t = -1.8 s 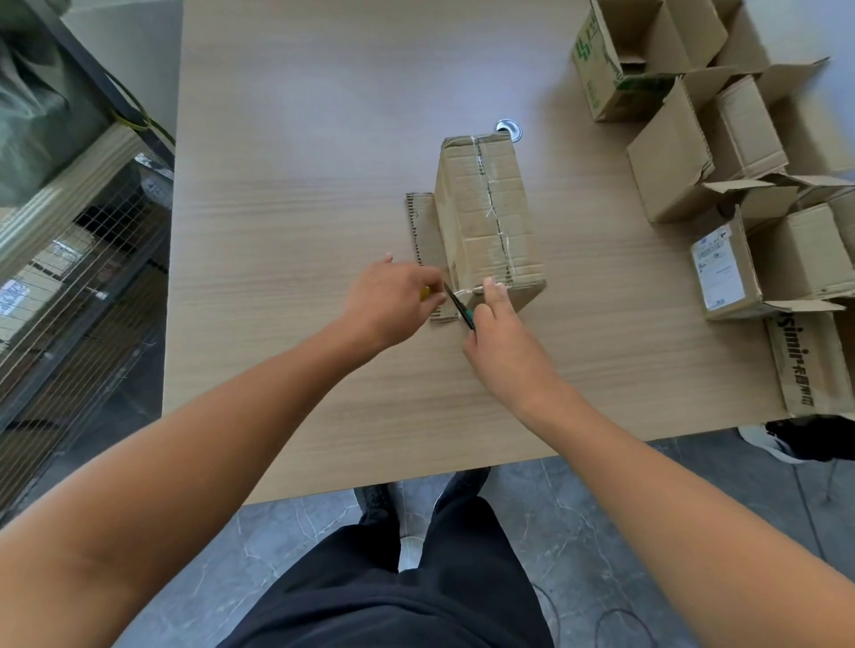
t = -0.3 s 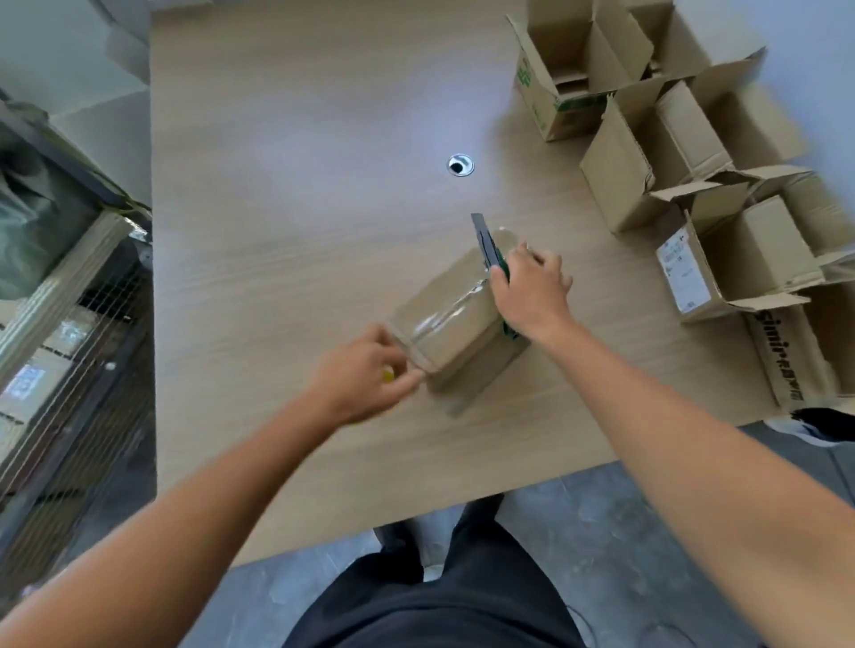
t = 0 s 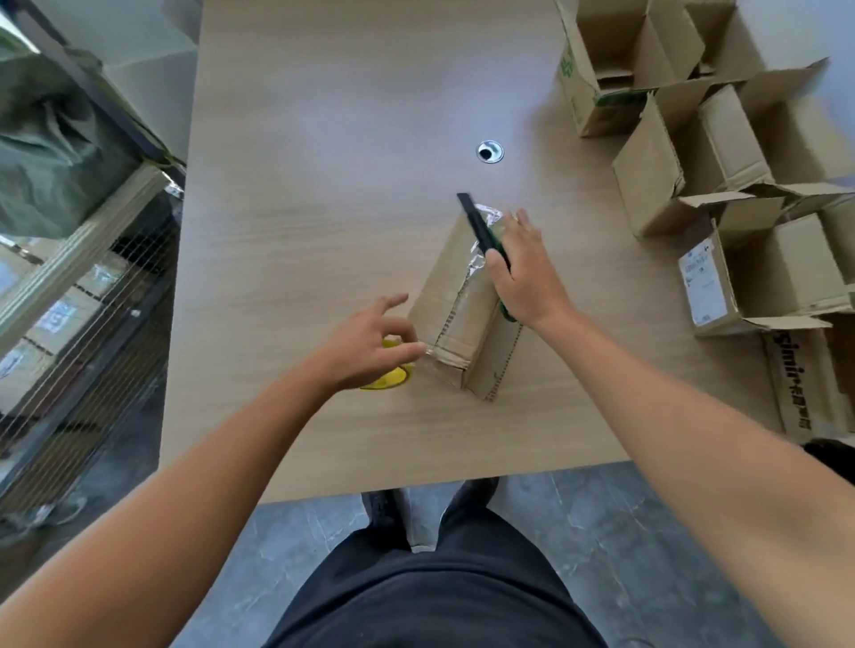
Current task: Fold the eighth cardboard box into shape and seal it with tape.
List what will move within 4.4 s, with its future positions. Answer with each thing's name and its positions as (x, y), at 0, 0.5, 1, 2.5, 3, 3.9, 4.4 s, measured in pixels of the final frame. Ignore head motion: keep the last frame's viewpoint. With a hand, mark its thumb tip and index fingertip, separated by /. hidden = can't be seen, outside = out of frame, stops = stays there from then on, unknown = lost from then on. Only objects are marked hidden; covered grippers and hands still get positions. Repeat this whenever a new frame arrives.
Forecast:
small brown cardboard box: (468, 301) (453, 268) (453, 268) (453, 268) (466, 256) (464, 238) (468, 239)
yellow tape roll: (386, 367) (413, 370) (418, 394) (403, 343) (429, 333) (424, 339) hidden
green utility knife: (490, 251) (525, 261) (473, 333) (517, 334) (565, 276) (485, 347) (473, 345)
left hand: (422, 351)/(414, 356) (420, 343)/(443, 345) (416, 374)/(444, 377) (435, 332)/(422, 328) (469, 332)/(442, 332) (439, 320)/(432, 325) (374, 341)/(366, 342)
right hand: (495, 255)/(494, 246) (520, 267)/(519, 281) (435, 371)/(446, 381) (499, 334)/(497, 341) (547, 282)/(549, 294) (472, 335)/(488, 364) (472, 358)/(491, 368)

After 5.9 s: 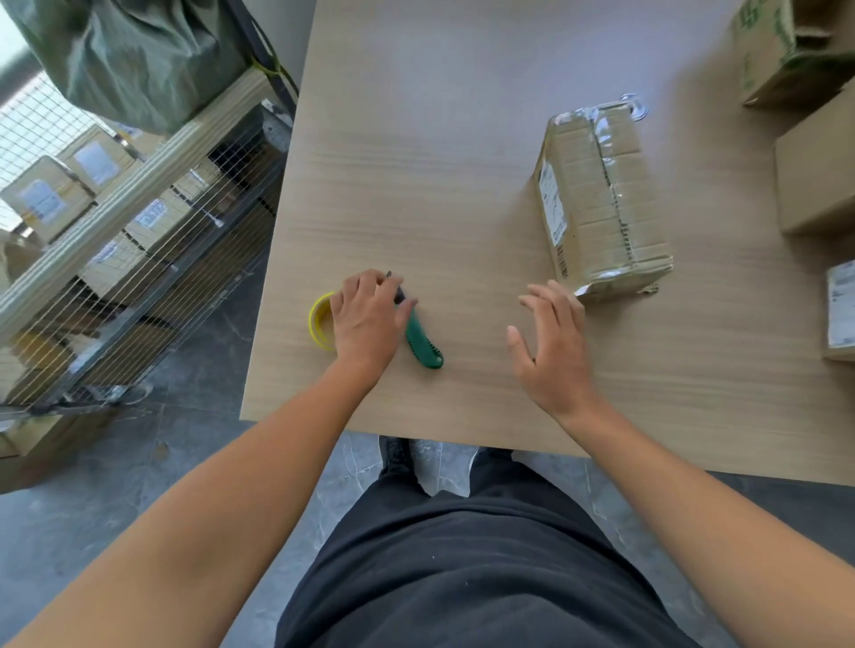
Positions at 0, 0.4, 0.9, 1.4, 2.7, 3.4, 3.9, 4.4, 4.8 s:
small brown cardboard box: (601, 200) (617, 191) (623, 180) (626, 182) (609, 177) (620, 147) (561, 261) (546, 286) (532, 281)
left hand: (409, 300)/(397, 283) (627, 250)/(595, 212) (640, 262)/(629, 233) (602, 138)/(591, 127) (637, 246)/(601, 219) (585, 171)/(584, 176) (528, 198)/(524, 211) (499, 286)/(500, 248) (526, 335)/(519, 293)
right hand: (514, 328)/(523, 302) (650, 260)/(664, 221) (648, 261)/(639, 196) (691, 126)/(693, 94) (663, 231)/(654, 212) (695, 139)/(637, 158) (667, 193)/(581, 215) (595, 309)/(609, 277) (558, 287)/(566, 266)

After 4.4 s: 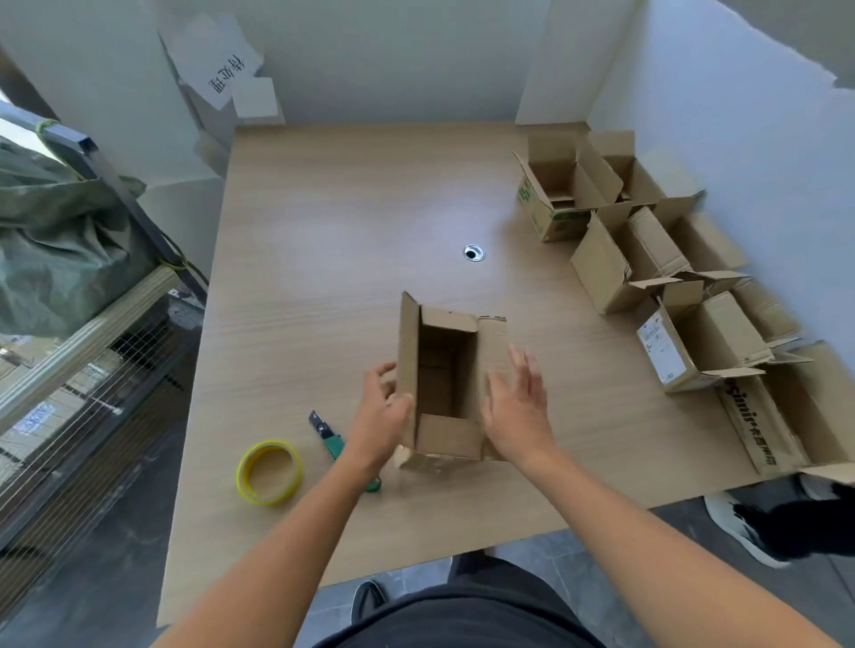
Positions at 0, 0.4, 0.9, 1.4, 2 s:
left hand: (408, 395)/(401, 365) (440, 430)/(427, 399) (450, 389)/(436, 387) (478, 414)/(479, 424) (453, 425)/(402, 378)
right hand: (489, 396)/(491, 369) (455, 386)/(458, 369) (436, 327)/(440, 300) (445, 318)/(448, 311) (469, 324)/(480, 306)

